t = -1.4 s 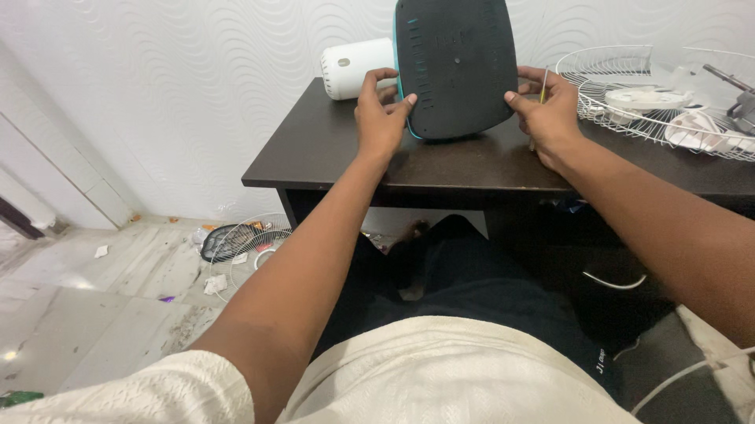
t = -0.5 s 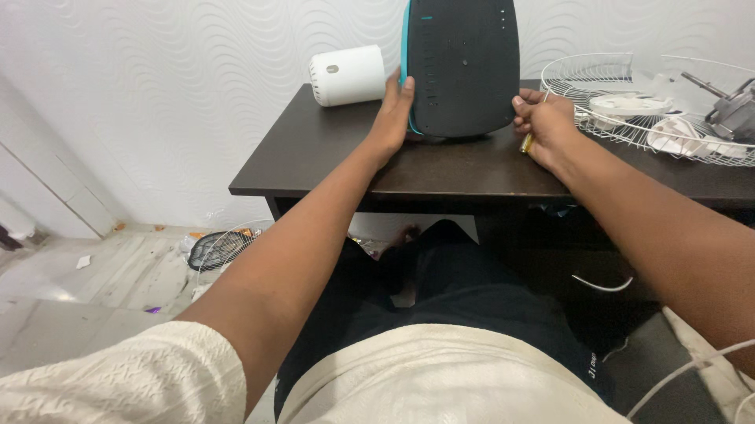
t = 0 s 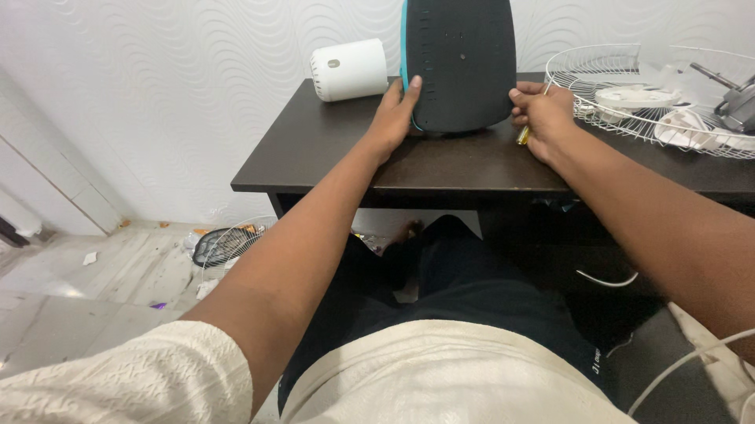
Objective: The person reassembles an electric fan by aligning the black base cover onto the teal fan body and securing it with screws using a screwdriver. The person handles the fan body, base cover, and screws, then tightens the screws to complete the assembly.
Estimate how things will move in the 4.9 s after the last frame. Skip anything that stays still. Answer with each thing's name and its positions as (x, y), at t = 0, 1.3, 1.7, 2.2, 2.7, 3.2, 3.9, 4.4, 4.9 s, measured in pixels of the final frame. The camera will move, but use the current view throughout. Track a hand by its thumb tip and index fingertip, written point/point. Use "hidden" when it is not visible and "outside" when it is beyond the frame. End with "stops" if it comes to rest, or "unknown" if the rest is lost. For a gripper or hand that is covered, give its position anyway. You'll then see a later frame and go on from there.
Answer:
black base cover: (461, 57) (458, 64) (457, 67) (450, 71) (447, 75) (450, 75) (446, 57) (449, 61) (452, 63)
teal fan body: (405, 53) (399, 52) (405, 105) (397, 108) hidden hidden hidden hidden hidden
yellow-handled screwdriver: (531, 120) (532, 124) (530, 115) (527, 108) (530, 80) (525, 52) (525, 126) (524, 129) (533, 126)
left hand: (419, 78)/(419, 83) (402, 70)/(414, 81) (429, 9)/outside (415, 16)/(404, 0) (412, 18)/(405, 1) (416, 21)/outside (417, 99)/(410, 90) (407, 89)/(415, 93) (410, 87)/(414, 93)
right hand: (513, 92)/(514, 86) (518, 94)/(510, 88) (507, 91)/(511, 60) (497, 99)/(504, 71) (508, 38)/(496, 53) (494, 16)/(494, 32) (487, 92)/(492, 109) (488, 101)/(490, 115) (532, 75)/(503, 94)

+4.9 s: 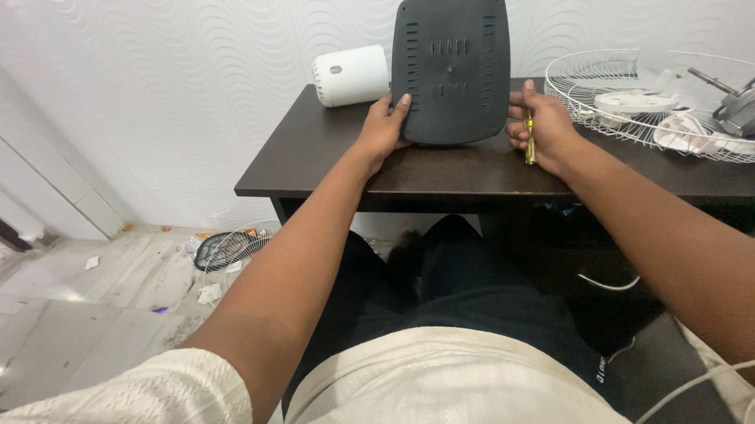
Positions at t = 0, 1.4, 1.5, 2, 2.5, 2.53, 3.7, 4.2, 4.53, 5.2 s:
yellow-handled screwdriver: (530, 132) (543, 100) (541, 99) (525, 119) (537, 115) (538, 115) (458, 115) (455, 116) stops
left hand: (408, 93)/(412, 99) (409, 93)/(409, 96) (408, 93)/(406, 97) (418, 87)/(412, 93) (416, 86)/(414, 93) (416, 86)/(413, 94) (429, 98)/(419, 107) (429, 101)/(417, 105) (431, 102)/(417, 108) (433, 104)/(417, 115)
right hand: (528, 81)/(500, 100) (548, 124)/(548, 111) (546, 123)/(546, 110) (528, 140)/(524, 134) (530, 144)/(522, 129) (529, 145)/(522, 129) (436, 125)/(439, 120) (433, 129)/(436, 123) stops

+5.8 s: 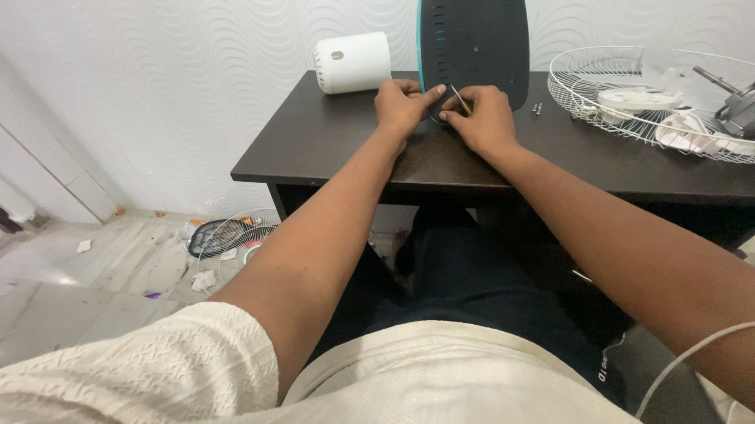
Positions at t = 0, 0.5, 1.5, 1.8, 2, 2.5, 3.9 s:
yellow-handled screwdriver: (465, 106) (461, 108) (465, 116) (476, 106) (474, 107) (480, 115) (475, 118)
right hand: (443, 116)/(448, 112) (440, 119)/(449, 112) (471, 119)/(470, 113) (473, 110)/(473, 103) (474, 115)/(478, 104) (468, 115)/(469, 107) (464, 111)/(477, 109)

